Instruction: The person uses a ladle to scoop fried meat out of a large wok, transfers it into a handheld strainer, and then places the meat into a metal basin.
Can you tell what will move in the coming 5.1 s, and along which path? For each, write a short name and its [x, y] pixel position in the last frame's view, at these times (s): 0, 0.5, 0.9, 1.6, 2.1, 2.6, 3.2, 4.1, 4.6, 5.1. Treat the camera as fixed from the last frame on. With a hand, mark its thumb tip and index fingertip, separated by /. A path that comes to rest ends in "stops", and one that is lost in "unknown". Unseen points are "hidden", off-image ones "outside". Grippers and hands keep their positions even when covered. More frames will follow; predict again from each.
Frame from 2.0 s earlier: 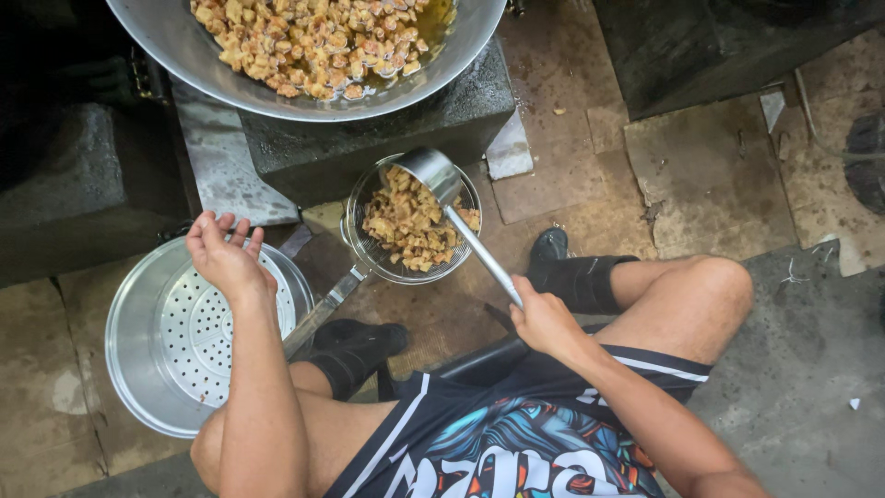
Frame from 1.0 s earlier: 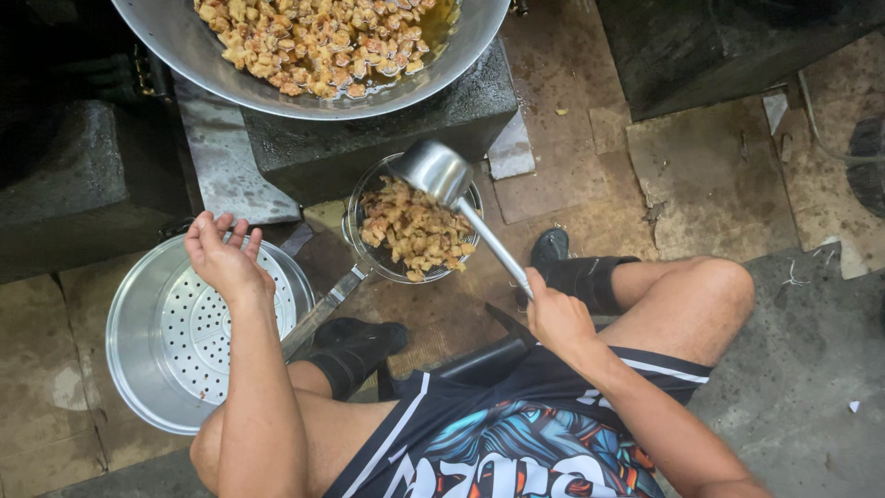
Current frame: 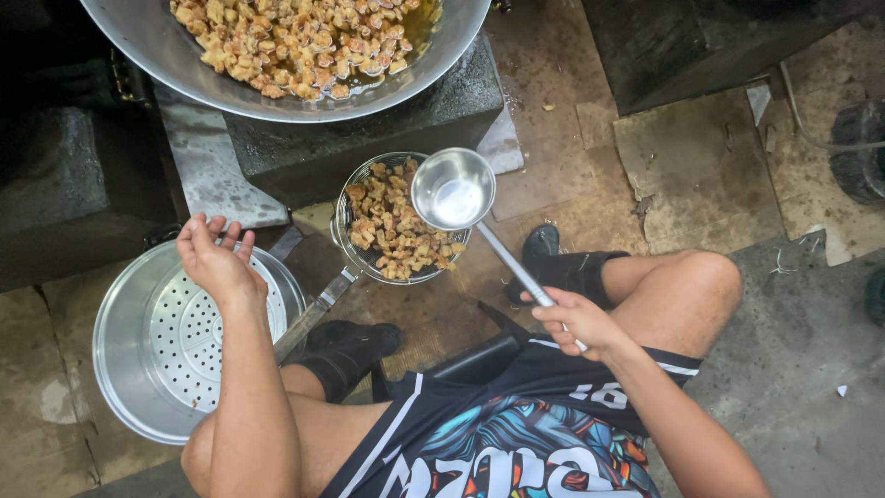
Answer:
steel ladle: [459, 198] [410, 81] outside outside stops
left hand: [194, 225]/[200, 220] [227, 205]/[233, 206] [247, 190]/[265, 192] [310, 256]/[303, 255] [302, 307]/[296, 304] [310, 275]/[306, 274] [344, 222]/[337, 232] [368, 194]/[359, 207] stops
right hand: [538, 314]/[525, 299] [556, 259]/[525, 250] [423, 93]/[409, 108] [509, 257]/[490, 271] [455, 266]/[445, 266] [436, 274]/[430, 280] [443, 202]/[449, 205] [448, 224]/[449, 218] [452, 211]/[444, 212] [448, 214]/[445, 181]

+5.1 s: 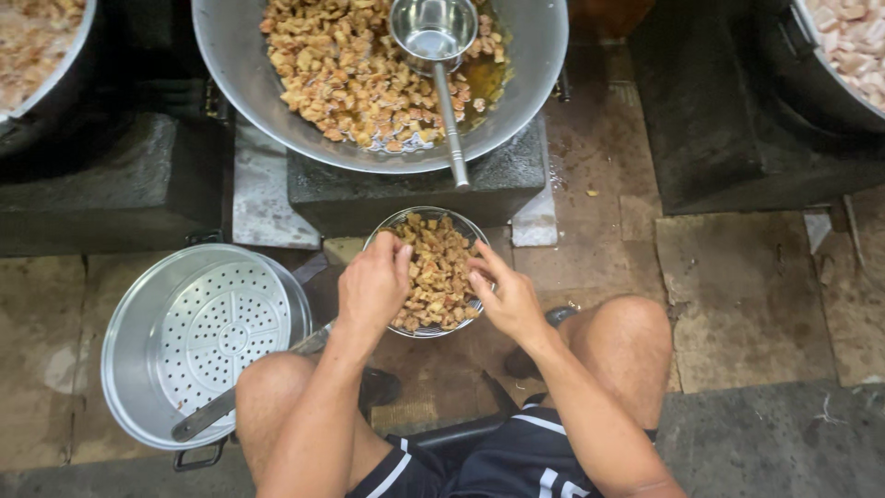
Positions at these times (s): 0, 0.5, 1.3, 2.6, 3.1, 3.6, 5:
left hand: [408, 247]/[394, 251] [407, 246]/[393, 259] [401, 247]/[388, 248] [403, 247]/[386, 247] [404, 246]/[388, 246] [403, 247]/[388, 249] [441, 282]/[428, 282]
right hand: [476, 276]/[480, 244] [471, 274]/[471, 284] [476, 267]/[487, 266] [468, 268]/[480, 259] [470, 268]/[483, 255] [469, 268]/[483, 254] [501, 260]/[500, 259]

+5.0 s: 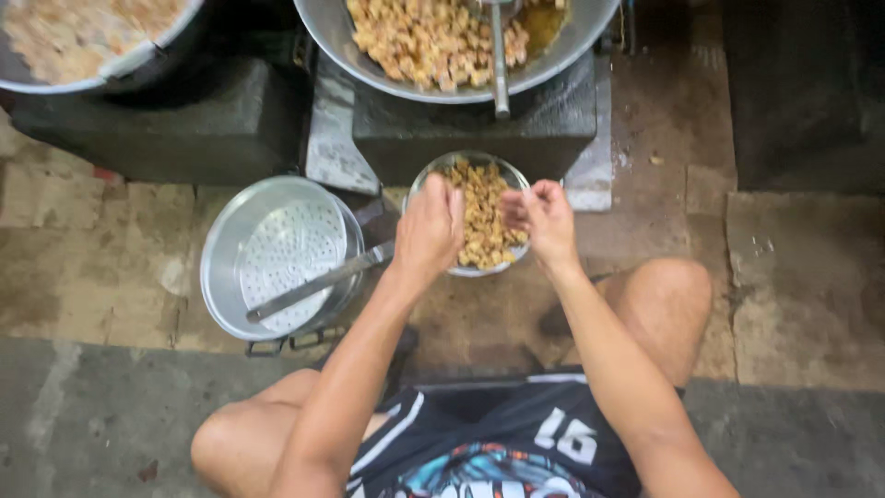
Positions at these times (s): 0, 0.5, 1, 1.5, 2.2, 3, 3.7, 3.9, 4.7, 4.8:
left hand: [459, 198]/[447, 199] [440, 205]/[431, 212] [441, 189]/[431, 204] [451, 172]/[443, 184] [454, 173]/[441, 178] [425, 205]/[430, 179] [448, 197]/[450, 203] [440, 195]/[438, 188] [429, 195]/[430, 202] [426, 193]/[428, 201]
right hand: [531, 197]/[531, 198] [523, 189]/[523, 193] [532, 189]/[527, 192] [537, 182]/[531, 185] [535, 182]/[520, 188] [514, 187]/[508, 175] [506, 191]/[499, 182] [506, 192]/[497, 183] [508, 191]/[505, 191] [508, 189]/[503, 189]

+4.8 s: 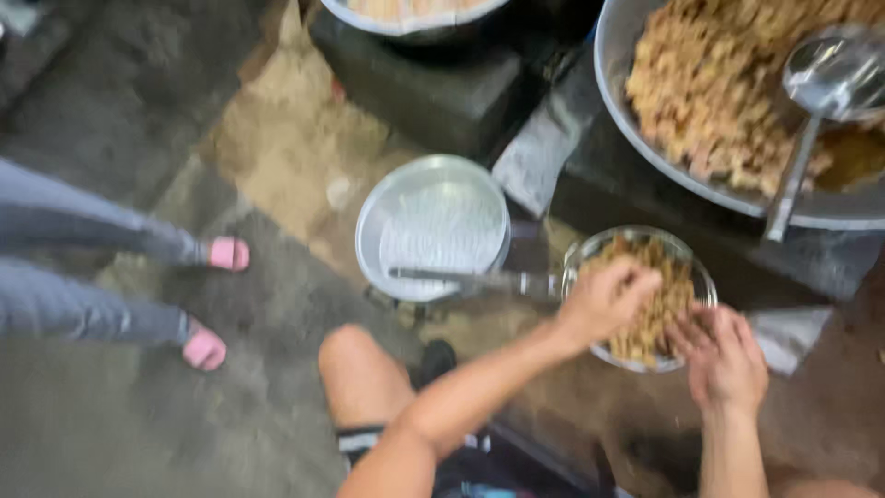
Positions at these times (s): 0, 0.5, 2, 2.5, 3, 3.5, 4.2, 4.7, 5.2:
steel ladle: [832, 87] [832, 87] [832, 87] [832, 87] [832, 87] [832, 87] [832, 87] [832, 87] outside
long-handled wire strainer: [633, 297] [633, 297] [643, 309] [637, 295] [500, 257] [443, 240] [634, 311] [654, 312] [658, 320]
left hand: [649, 278]/[640, 284] [640, 266]/[634, 266] [499, 313]/[493, 299] [478, 327]/[470, 312] [380, 335]/[373, 334] [375, 328]/[363, 342] [472, 330]/[465, 309] [498, 320]/[493, 300] [570, 299]/[559, 285]
right hand: [721, 312]/[713, 308] [722, 314]/[719, 305] [549, 289]/[543, 291] [528, 289]/[522, 292] [412, 293]/[412, 296] [392, 289]/[404, 291] [519, 302]/[511, 299] [640, 309]/[617, 306] [829, 249]/[775, 253]

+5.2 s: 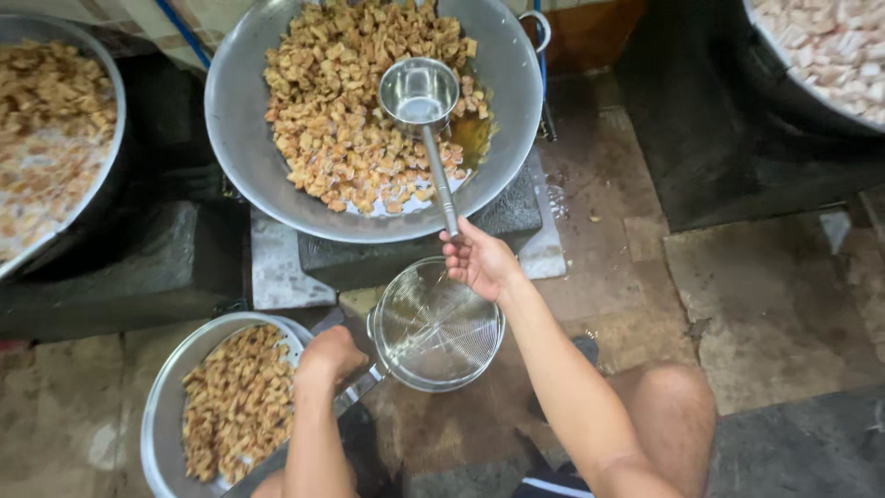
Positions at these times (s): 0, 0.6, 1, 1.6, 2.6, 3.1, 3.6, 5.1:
steel ladle: [420, 102] [494, 31] [461, 84] [421, 136] [413, 150] [458, 245] [469, 312] [384, 107]
left hand: [363, 363]/[348, 358] [322, 290]/[322, 308] [308, 269]/[316, 284] [265, 276]/[281, 285] [270, 268]/[286, 268] [292, 273]/[307, 275] [326, 276]/[338, 280] [316, 286]/[328, 284]
right hand: [466, 218]/[445, 238] [520, 151]/[531, 151] [502, 167]/[516, 159] [449, 215]/[450, 219] [481, 273]/[480, 267] [575, 432]/[566, 419] [528, 428]/[531, 418] [463, 219]/[473, 204]

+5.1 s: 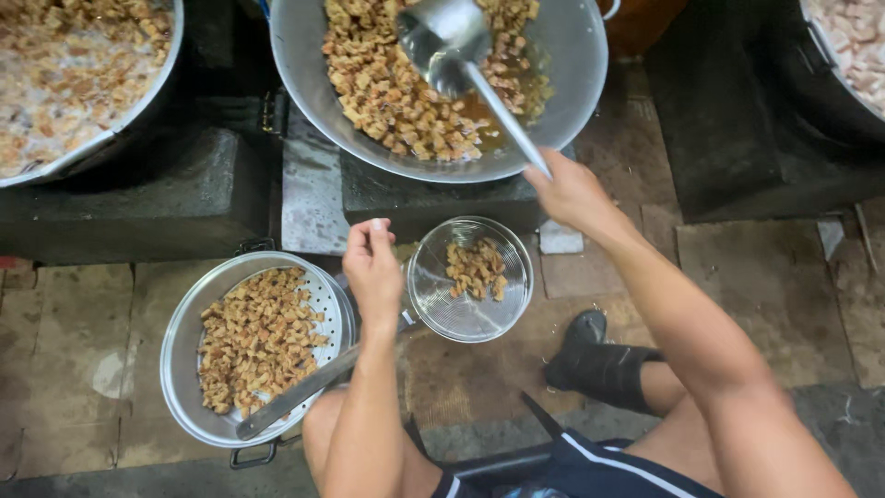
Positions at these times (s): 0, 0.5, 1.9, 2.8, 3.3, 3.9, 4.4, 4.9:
steel ladle: [449, 50] [377, 55] [434, 92] [488, 118] [530, 224] [504, 274] [503, 249] [521, 255]
left hand: [377, 222]/[386, 223] [377, 216]/[385, 217] [343, 227]/[355, 228] [363, 220]/[373, 223] [340, 223]/[350, 221] [349, 220]/[360, 221] [353, 218]/[363, 220] [356, 222]/[366, 222]
right hand: [526, 172]/[533, 158] [493, 136]/[471, 100] [463, 158]/[472, 160] [559, 246]/[555, 241] [628, 389]/[619, 380] [561, 388]/[568, 380] [577, 381]/[581, 360] [628, 395]/[610, 404]

